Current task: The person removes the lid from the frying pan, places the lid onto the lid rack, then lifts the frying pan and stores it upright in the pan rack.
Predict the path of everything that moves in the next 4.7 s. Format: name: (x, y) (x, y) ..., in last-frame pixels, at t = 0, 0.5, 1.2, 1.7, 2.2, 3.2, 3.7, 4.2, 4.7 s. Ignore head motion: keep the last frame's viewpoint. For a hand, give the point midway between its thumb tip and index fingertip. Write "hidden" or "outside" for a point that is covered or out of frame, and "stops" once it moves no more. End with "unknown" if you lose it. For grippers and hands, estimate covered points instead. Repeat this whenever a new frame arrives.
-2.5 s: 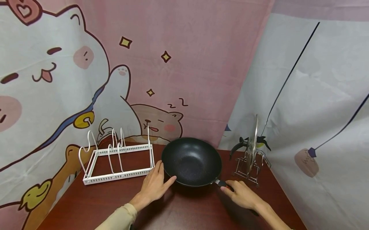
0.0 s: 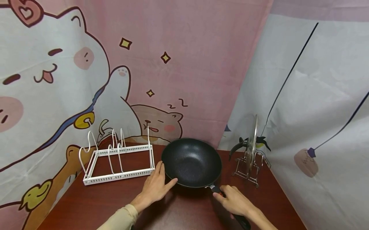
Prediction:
right hand: (219, 198) (217, 199) (215, 200) (213, 202) (210, 203) (204, 205) (202, 205) (200, 204) (197, 203)

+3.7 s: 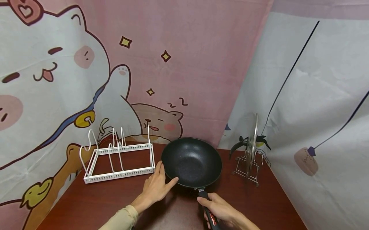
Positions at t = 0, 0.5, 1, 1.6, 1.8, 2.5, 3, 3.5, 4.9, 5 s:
left hand: (174, 171) (173, 171) (173, 168) (173, 167) (172, 167) (170, 167) (168, 172) (179, 189) (198, 196) (199, 195)
right hand: (202, 203) (200, 203) (196, 202) (195, 202) (194, 202) (193, 202) (192, 207) (193, 210) (196, 218) (196, 219)

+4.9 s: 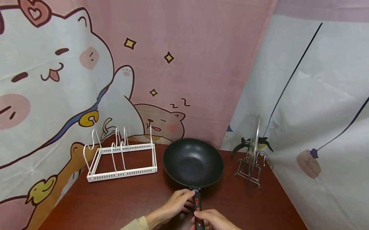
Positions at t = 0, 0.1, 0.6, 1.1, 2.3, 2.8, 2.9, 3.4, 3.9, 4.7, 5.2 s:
left hand: (200, 196) (200, 196) (204, 194) stops

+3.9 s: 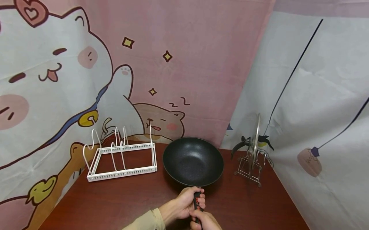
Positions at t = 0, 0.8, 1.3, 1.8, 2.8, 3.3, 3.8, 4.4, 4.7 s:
black frying pan: (193, 163) (193, 163) (193, 162) (193, 159) (192, 153) (191, 149) (187, 143) (181, 138) (177, 135)
left hand: (207, 192) (206, 192) (206, 193) (206, 190) (206, 186) (204, 182) (201, 177) (197, 174) (195, 174)
right hand: (196, 217) (196, 219) (196, 220) (196, 220) (194, 217) (192, 214) (191, 209) (187, 209) (186, 208)

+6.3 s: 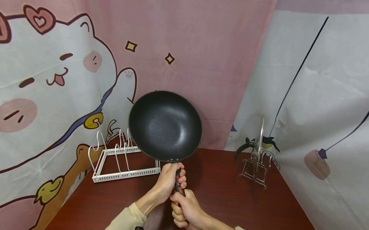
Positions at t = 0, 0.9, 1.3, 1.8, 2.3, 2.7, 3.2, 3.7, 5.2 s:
black frying pan: (165, 127) (154, 123) (149, 121) (143, 118) (137, 116) (132, 115) (128, 114) (125, 112) (122, 113)
left hand: (186, 168) (181, 166) (177, 165) (172, 165) (167, 165) (164, 164) (160, 164) (157, 162) (150, 159)
right hand: (179, 203) (176, 203) (173, 202) (169, 202) (164, 202) (161, 201) (158, 199) (154, 197) (146, 195)

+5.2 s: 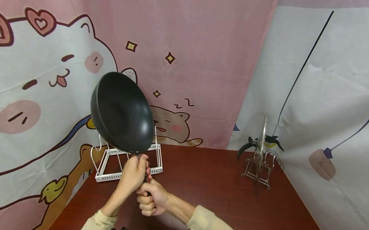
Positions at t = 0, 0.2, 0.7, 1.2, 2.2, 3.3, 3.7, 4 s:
black frying pan: (123, 113) (124, 115) (127, 119) (129, 121) (134, 126) (136, 128) stops
left hand: (151, 159) (151, 160) (151, 164) (151, 167) (152, 170) (154, 172) stops

